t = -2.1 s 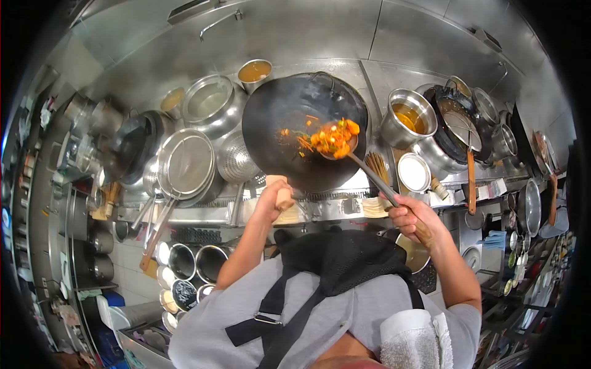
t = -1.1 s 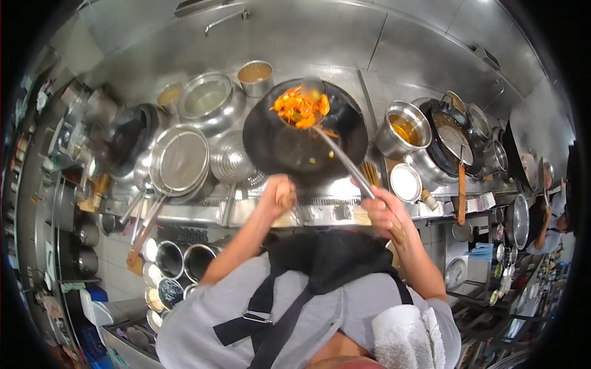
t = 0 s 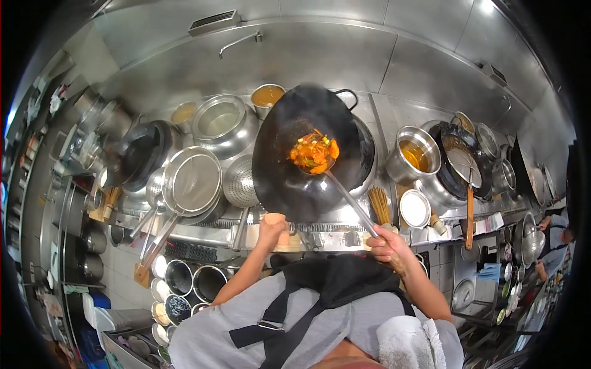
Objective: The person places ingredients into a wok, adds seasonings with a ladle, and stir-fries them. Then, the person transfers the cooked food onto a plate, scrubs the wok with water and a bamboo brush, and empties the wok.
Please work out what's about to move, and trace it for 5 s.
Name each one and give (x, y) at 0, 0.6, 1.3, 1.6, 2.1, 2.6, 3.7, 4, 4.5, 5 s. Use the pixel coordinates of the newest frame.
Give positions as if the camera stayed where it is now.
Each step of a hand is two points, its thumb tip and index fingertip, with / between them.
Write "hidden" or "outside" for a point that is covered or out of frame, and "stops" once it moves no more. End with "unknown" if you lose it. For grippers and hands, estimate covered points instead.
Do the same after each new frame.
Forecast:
black wok: (307, 152) (315, 153) (323, 149) (315, 153) stops
long steel ladle with wooden handle: (344, 192) (349, 184) (349, 184) (349, 184) (345, 174) (261, 343) outside outside stops
rolled orange cloth: (277, 226) (297, 210) (302, 196) (301, 200) (287, 328) outside outside stops
orange stir-fried food: (314, 152) (331, 147) (331, 147) (331, 147) (311, 145) (212, 356) outside outside outside outside
left hand: (284, 221)/(279, 211) (301, 200)/(302, 199) (307, 187)/(307, 187) (302, 186)/(307, 191) (281, 321)/(286, 317) outside outside stops
right hand: (377, 224)/(363, 221) (351, 262)/(353, 252) (349, 267)/(356, 255) (370, 225)/(347, 227) (350, 183)/(340, 184) (299, 320)/(294, 332) outside outside outside outside

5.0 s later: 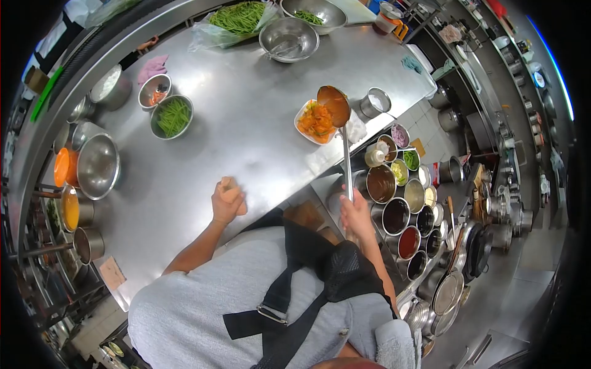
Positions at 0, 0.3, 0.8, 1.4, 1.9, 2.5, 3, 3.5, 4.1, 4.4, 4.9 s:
long steel ladle with wooden handle: (346, 153) (348, 153) (350, 151) (344, 162) (348, 159) (350, 159) (358, 176) (470, 286) outside (434, 362) (435, 360)
rolled orange cloth: (233, 195) (232, 195) (233, 194) (247, 183) (343, 183) (362, 184) (356, 192) (339, 219) hidden hidden hidden
left hand: (243, 192)/(231, 181) (243, 192)/(230, 181) (243, 190)/(232, 179) (256, 181)/(246, 169) (354, 164)/(352, 172) (368, 168)/(366, 172) (365, 175)/(364, 179) (355, 209)/(350, 216) (350, 253)/(343, 248) (369, 269)/(362, 265) (375, 271)/(368, 266)
right hand: (343, 195)/(342, 187) (344, 194)/(343, 185) (347, 194)/(346, 184) (345, 206)/(345, 195) (348, 210)/(350, 208) (352, 212)/(355, 207) (363, 212)/(352, 214) (444, 312)/(445, 300) (430, 367)/(428, 366) (430, 360)/(429, 360) (432, 361)/(431, 362)

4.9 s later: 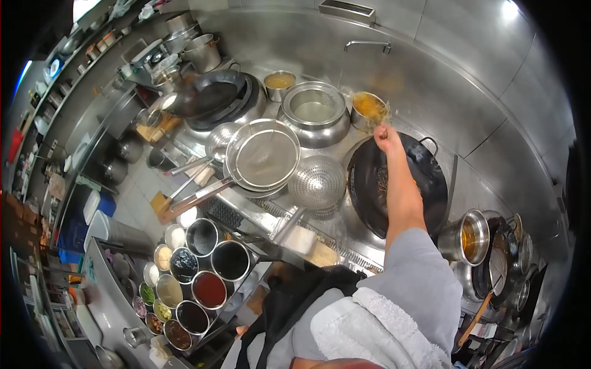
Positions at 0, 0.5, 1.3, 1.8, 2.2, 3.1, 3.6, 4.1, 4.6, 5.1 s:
long steel ladle with wooden handle: (378, 116) (338, 114) (375, 199) (428, 247) (426, 251) (420, 256) (417, 253) (408, 151) (308, 122) (345, 145)
rolled orange cloth: hidden hidden hidden hidden hidden (372, 309) (381, 317) (249, 259) (198, 283) (218, 234)
left hand: (252, 315)/(251, 320) (254, 315)/(252, 320) (242, 312)/(239, 314) (273, 304)/(267, 300) (351, 303)/(346, 294) (372, 316)/(378, 309) (382, 326)/(385, 317) (263, 269)/(259, 253) (194, 278)/(197, 267) (218, 233)/(224, 217)
right hand: (381, 121)/(383, 124) (343, 138)/(342, 138) (408, 228)/(390, 228) (426, 282)/(422, 283) (418, 303)/(423, 292) (410, 312)/(418, 303) (403, 316)/(407, 305) (410, 217)/(414, 211) (319, 125)/(315, 128) (375, 174)/(364, 173)

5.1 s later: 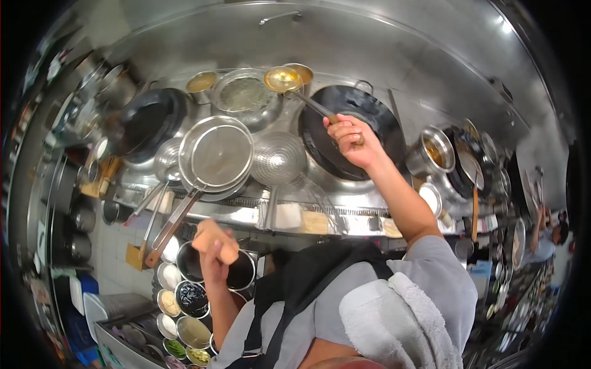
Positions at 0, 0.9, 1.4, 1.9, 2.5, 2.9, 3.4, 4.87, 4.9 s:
long steel ladle with wooden handle: (305, 99) (389, 160) (387, 165) (362, 170) (348, 165) (355, 160) (359, 168) (376, 165) (375, 165)
rolled orange cloth: (216, 242) (367, 178) (365, 185) (343, 185) (342, 189) (350, 192) (343, 187) (350, 179) (351, 179)
bamboo wok brush: hidden (405, 199) (404, 148) (351, 136) (372, 134) (366, 151) (363, 138) (371, 128) (369, 129)
left hand: (217, 240)/(213, 222) (354, 164)/(380, 171) (357, 178)/(377, 179) (327, 175)/(349, 179) (346, 176)/(350, 190) (360, 184)/(352, 187) (333, 174)/(351, 184) (341, 167)/(360, 174) (341, 167)/(360, 173)
right hand: (342, 113)/(332, 116) (408, 213)/(416, 199) (423, 175)/(424, 157) (373, 148)/(368, 135) (388, 148)/(384, 135) (386, 161)/(381, 149) (386, 149)/(382, 135) (388, 141)/(384, 138) (387, 141)/(383, 139)

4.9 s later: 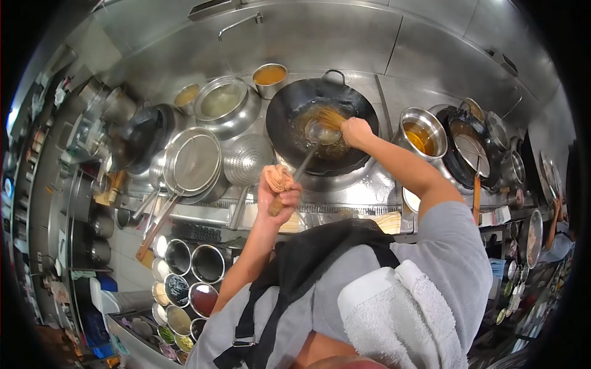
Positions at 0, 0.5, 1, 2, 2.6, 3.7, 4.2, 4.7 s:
long steel ladle with wooden handle: (307, 160) (309, 149) (301, 148) (243, 178) (247, 196) (244, 198) (245, 198) (245, 207)
rolled orange cloth: (278, 178) (283, 179) (289, 198) (249, 242) (251, 246) (233, 244) (228, 230) (276, 200)
bamboo wok brush: (332, 120) (358, 103) (342, 119) (295, 125) (296, 133) (319, 140) (302, 119) (379, 111)
left hand: (267, 167)/(286, 171) (283, 172)/(291, 179) (297, 203)/(290, 191) (258, 242)/(246, 233) (258, 244)/(247, 238) (226, 233)/(229, 221) (228, 223)/(231, 214) (276, 190)/(278, 186)
right hand: (346, 131)/(343, 129) (363, 123)/(363, 111) (354, 129)/(358, 110) (313, 136)/(310, 125) (312, 138)/(311, 129) (334, 147)/(334, 135) (308, 132)/(310, 121) (387, 131)/(390, 118)

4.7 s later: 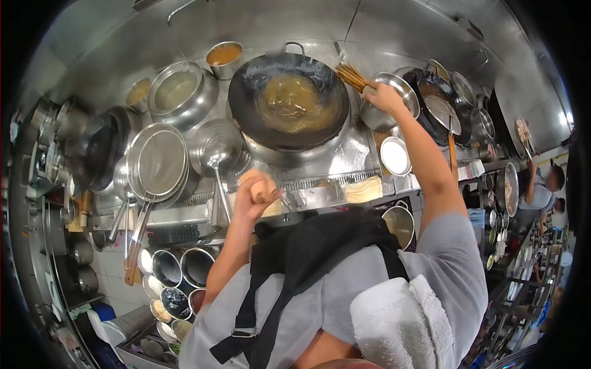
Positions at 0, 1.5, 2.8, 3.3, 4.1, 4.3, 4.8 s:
black wok: (288, 101) (290, 115) (323, 109) (309, 109) (312, 100) (307, 104) (278, 136)
rolled orange cloth: (260, 187) (301, 183) (306, 181) (294, 199) (300, 158) (298, 154) (236, 285)
bamboo wok brush: (355, 79) (362, 185) (367, 184) (368, 186) (368, 165) stops
left hand: (258, 177)/(259, 172) (300, 166)/(303, 170) (313, 171)/(307, 167) (298, 190)/(283, 180) (297, 144)/(298, 144) (298, 139)/(299, 144) (228, 279)/(237, 269)
right hand: (365, 99)/(366, 86) (381, 201)/(379, 190) (389, 197)/(383, 190) (386, 196)/(382, 189) (388, 208)/(390, 195) (377, 223)/(377, 213) (261, 266)/(259, 254)

